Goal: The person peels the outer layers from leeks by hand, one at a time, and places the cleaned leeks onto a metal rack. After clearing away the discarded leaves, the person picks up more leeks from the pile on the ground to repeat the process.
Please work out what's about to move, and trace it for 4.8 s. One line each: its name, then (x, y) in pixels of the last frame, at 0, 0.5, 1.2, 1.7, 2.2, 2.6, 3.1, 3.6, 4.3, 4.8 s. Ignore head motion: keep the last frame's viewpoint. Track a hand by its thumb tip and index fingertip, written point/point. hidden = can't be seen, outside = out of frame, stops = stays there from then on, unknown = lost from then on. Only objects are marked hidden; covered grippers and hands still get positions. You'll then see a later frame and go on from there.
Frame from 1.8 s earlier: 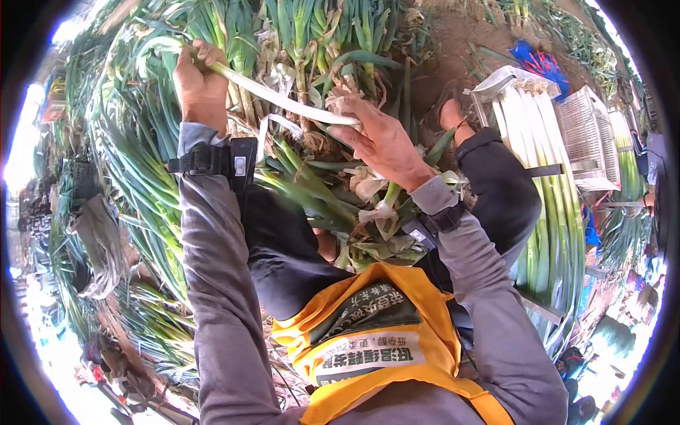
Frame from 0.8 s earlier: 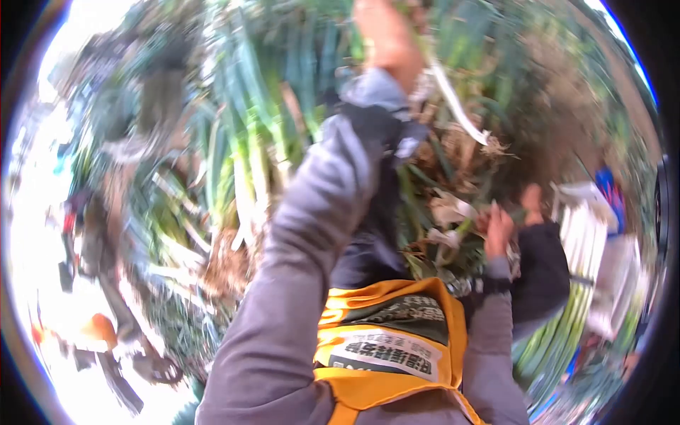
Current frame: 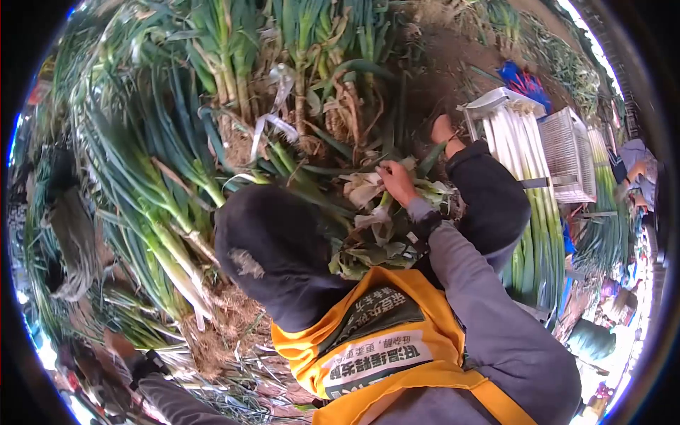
thick leek with green leaves: hidden (343, 81) (335, 103) (371, 78) (382, 73) (347, 75) (353, 85) (309, 74) (324, 69) (331, 71)
left hand: (112, 322)/(100, 317) (283, 10)/(296, 10) (305, 46)/(315, 44) (298, 40)/(305, 39) (290, 39)/(297, 51) (301, 2)/(306, 5) (327, 6)/outside (280, 13)/(262, 1) (317, 20)/(298, 7) (293, 13)/(296, 11)
right hand: (377, 168)/(378, 165) (351, 117)/(362, 113) (346, 198)/(342, 195) (384, 167)/(389, 158) (419, 200)/(420, 183) (393, 203)/(407, 175) (376, 52)/(368, 57) (377, 215)/(379, 211) (329, 72)/(341, 41) (357, 55)/(346, 48)

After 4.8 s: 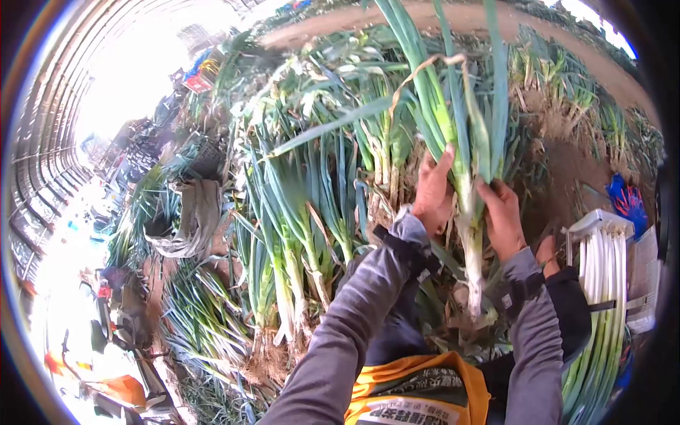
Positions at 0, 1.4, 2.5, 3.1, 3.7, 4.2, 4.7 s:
thick leek with green leaves: (464, 191) (396, 155) (399, 147) (421, 154) (464, 170) (452, 164) (401, 150)
left hand: (447, 145)/(449, 140) (384, 141)/(392, 145) (367, 133)/(392, 129) (407, 141)/(404, 139) (456, 153)/(455, 150) (450, 147)/(443, 139) (404, 144)/(388, 130)
right hand: (482, 183)/(477, 175) (455, 260)/(450, 257) (518, 255)/(519, 253) (517, 217)/(510, 219) (465, 178)/(472, 166) (488, 196)/(491, 189) (483, 292)/(488, 284)

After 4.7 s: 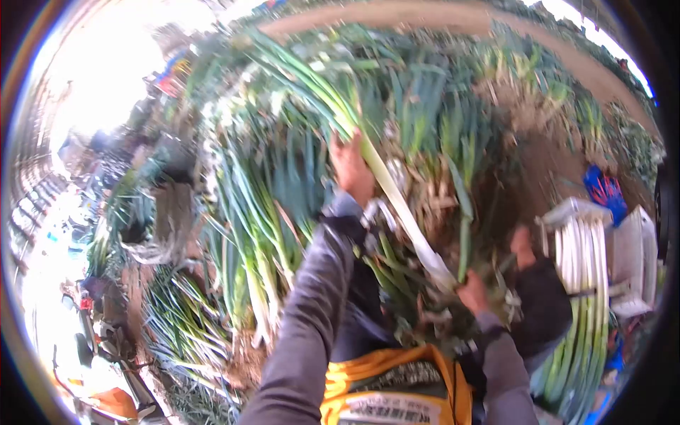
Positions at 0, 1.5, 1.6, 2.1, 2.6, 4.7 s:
thick leek with green leaves: (364, 147) (350, 179) (352, 178) (336, 158) (323, 148) (439, 145)
left hand: (367, 141)/(351, 127) (324, 157)/(335, 160) (328, 156)/(338, 161) (321, 141)/(327, 141) (309, 141)/(314, 138) (422, 141)/(426, 133)
right hand: (456, 284)/(461, 276) (439, 299)/(440, 304) (442, 307)/(442, 310) (528, 307)/(520, 318) (427, 311)/(428, 309) (515, 206)/(507, 199)

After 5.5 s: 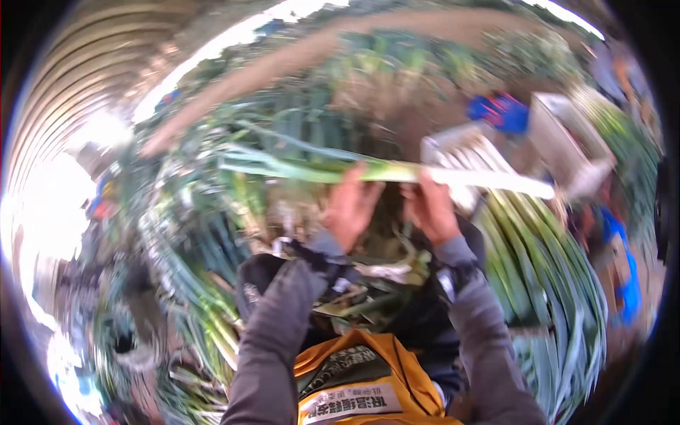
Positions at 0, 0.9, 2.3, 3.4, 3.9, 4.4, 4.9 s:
thick leek with green leaves: (388, 172) (407, 187) (606, 159) (512, 233) (511, 220) (511, 220) hidden
left hand: (372, 188)/(366, 170) (359, 188)/(367, 183) (407, 185)/(411, 187) (403, 224)/(406, 227) (404, 223)/(406, 226) (409, 220)/(412, 224) (318, 192)/(326, 194)
right hand: (419, 173)/(410, 173) (419, 183)/(410, 181) (603, 173)/(613, 164) (506, 235)/(517, 240) (515, 237)/(517, 217) (505, 228)/(507, 212) (405, 222)/(406, 212)

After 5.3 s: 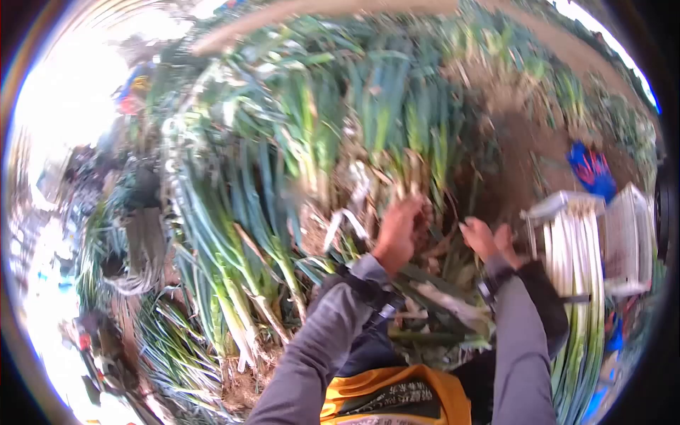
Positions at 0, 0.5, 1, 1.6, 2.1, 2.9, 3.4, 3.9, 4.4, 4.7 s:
leek with green leaves: (440, 172) (442, 178) (448, 175) (417, 218) (340, 158) (465, 193) (432, 201) (417, 189) (394, 179) (401, 179)
left hand: (417, 202)/(422, 203) (414, 187)/(420, 187) (421, 193)/(426, 196) (400, 225)/(400, 196) (342, 144)/(330, 131) (467, 195)/(467, 177) (432, 187)/(433, 176) (414, 169)/(410, 157) (377, 155)/(380, 147) (379, 161)/(400, 155)
right hand: (460, 226)/(464, 220) (431, 225)/(441, 223) (443, 238)/(455, 229) (436, 322)/(449, 302) (415, 318)/(412, 304) (483, 225)/(480, 216) (453, 217)/(450, 214) (455, 250)/(459, 258) (459, 261)/(453, 243) (419, 232)/(415, 221)

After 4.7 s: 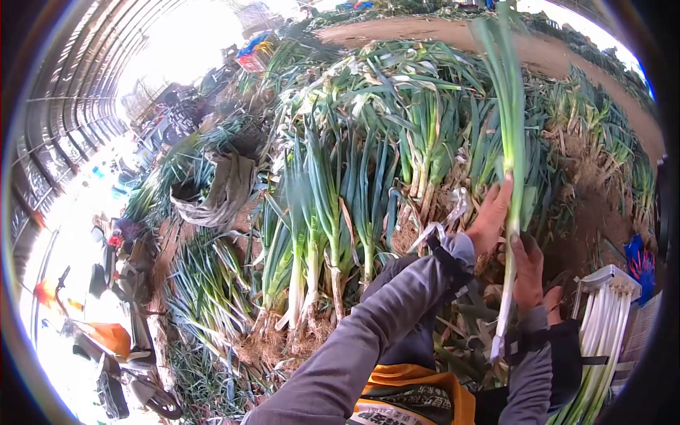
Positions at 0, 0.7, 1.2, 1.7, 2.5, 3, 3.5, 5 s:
leek with green leaves: (513, 197) (522, 221) (517, 193) (482, 184) (449, 176) (454, 174) (478, 194) (508, 180)
left hand: (505, 177)/(515, 181) (528, 204)/(530, 204) (515, 163)/(522, 174) (485, 154)/(482, 153) (434, 149)/(437, 156) (445, 166)/(450, 171) (471, 189)/(467, 190) (500, 163)/(503, 154)
right hand: (515, 239)/(511, 234) (534, 241)/(532, 231) (532, 265)/(533, 257) (457, 339)/(462, 335) (486, 311)/(492, 304) (481, 307)/(476, 306) (490, 330)/(495, 331) (535, 257)/(536, 246)

